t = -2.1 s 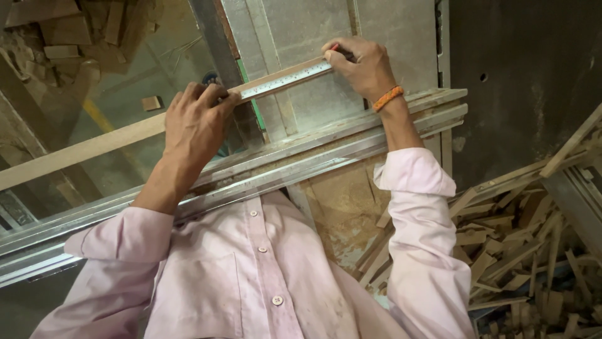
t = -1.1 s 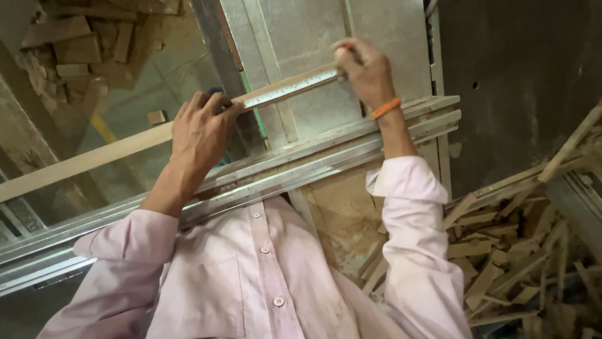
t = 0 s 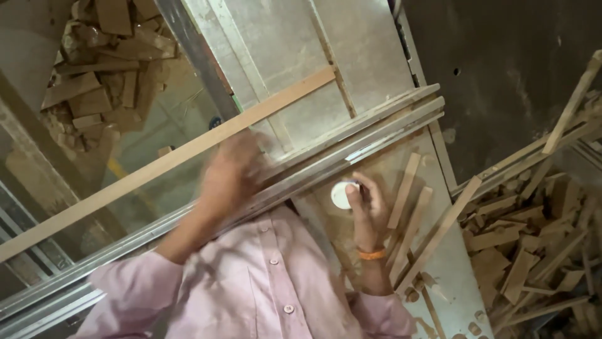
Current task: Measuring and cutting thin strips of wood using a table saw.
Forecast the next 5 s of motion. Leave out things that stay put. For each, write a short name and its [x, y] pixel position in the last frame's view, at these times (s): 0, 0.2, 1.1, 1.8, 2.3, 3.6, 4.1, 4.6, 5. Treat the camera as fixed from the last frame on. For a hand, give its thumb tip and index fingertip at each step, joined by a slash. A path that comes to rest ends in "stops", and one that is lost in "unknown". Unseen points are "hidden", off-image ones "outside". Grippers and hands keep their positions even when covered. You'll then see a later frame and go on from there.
long thin wood strip: [158, 167] [165, 162] [259, 163] [266, 154] [272, 153] [278, 153] stops
small tape measure: [344, 195] [361, 200] [369, 193] stops
sliding saw table with aluminium fence: [268, 186] [268, 186] [284, 180] [287, 173] stops
left hand: [265, 171]/[264, 141] [169, 158]/[159, 140] [238, 172]/[232, 171] [241, 169]/[235, 172] [241, 170]/[234, 171] stops
right hand: [354, 187]/[356, 175] [361, 191]/[369, 180] [319, 119]/[330, 118] [330, 112]/[340, 118] [333, 112]/[342, 120] stops

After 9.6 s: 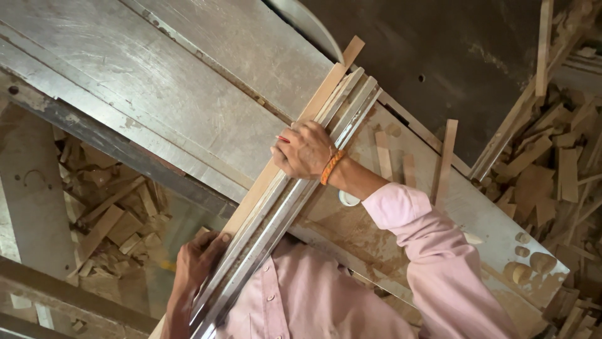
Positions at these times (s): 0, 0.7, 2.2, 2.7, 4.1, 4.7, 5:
long thin wood strip: [245, 208] [245, 217] [243, 215] [240, 221] [199, 239] [154, 295] [154, 295]
small tape measure: [349, 197] [349, 197] [349, 197] [349, 197] [349, 197] [306, 206] [242, 224]
sliding saw table with aluminium fence: [271, 212] [269, 213] [274, 213] [271, 214] [264, 227] stops
left hand: [223, 237]/[222, 238] [225, 238]/[222, 236] [230, 231]/[227, 229] [230, 231]/[228, 228] [189, 254]/[185, 245] [290, 261]/[272, 218] [251, 243]/[247, 213]
right hand: [276, 151]/[287, 151] [278, 153]/[291, 157] [276, 152]/[287, 153] [276, 151]/[289, 155] [337, 180]/[339, 163] [306, 223]/[300, 196] [262, 220]/[260, 203]

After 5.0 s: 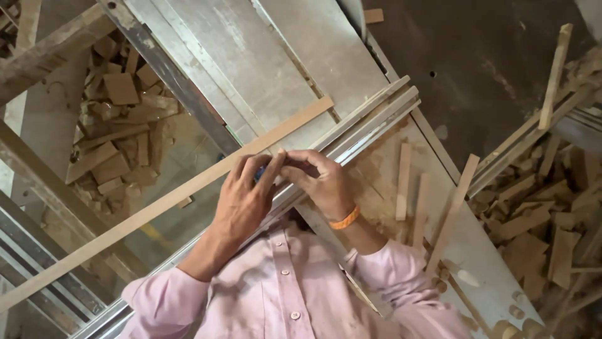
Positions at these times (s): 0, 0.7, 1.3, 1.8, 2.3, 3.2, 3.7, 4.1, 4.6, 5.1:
long thin wood strip: [171, 200] [175, 194] [161, 198] stops
small tape measure: [264, 173] [248, 152] [235, 155] [237, 154] [236, 153] [236, 154] [236, 153] [235, 153] [235, 152] [242, 154]
red pencil: hidden hidden hidden [305, 100] [291, 107] [282, 113] [282, 113] [282, 114] [283, 114] [321, 99]
left hand: [271, 187]/[281, 150] [254, 162]/[259, 140] [241, 168]/[248, 143] [244, 170]/[248, 144] [243, 165]/[246, 144] [243, 162]/[245, 144] [242, 161]/[245, 143] [242, 161]/[245, 142] [242, 161]/[244, 142] [263, 161]/[262, 133]
right hand: [289, 165]/[290, 152] [331, 95]/[333, 90] [296, 115]/[299, 111] [292, 102]/[293, 99] [284, 112]/[282, 107] [275, 119]/[274, 117] [274, 120]/[274, 119] [274, 120]/[273, 119] [274, 119]/[272, 118] [313, 102]/[312, 88]

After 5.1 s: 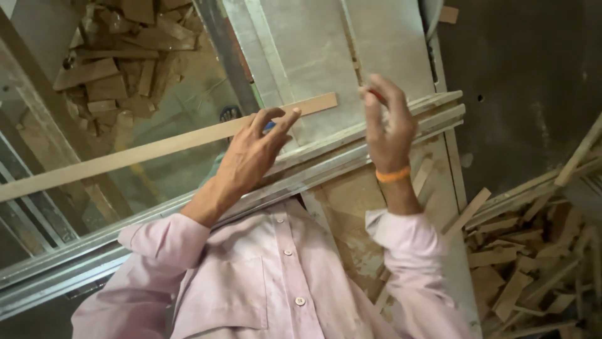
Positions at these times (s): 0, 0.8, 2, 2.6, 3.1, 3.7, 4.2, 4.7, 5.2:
long thin wood strip: [169, 146] [170, 148] [283, 140] [293, 135] [299, 135] [301, 134] stops
small tape measure: [269, 126] [398, 204] [403, 195] stops
sliding saw table with aluminium fence: [273, 179] [273, 179] [287, 170] [290, 170] stops
left hand: [288, 141]/[298, 110] [159, 157]/[151, 140] [240, 158]/[236, 156] stops
right hand: [365, 95]/[369, 79] [411, 186]/[409, 177] [361, 101]/[368, 111] [366, 98]/[374, 108] stops

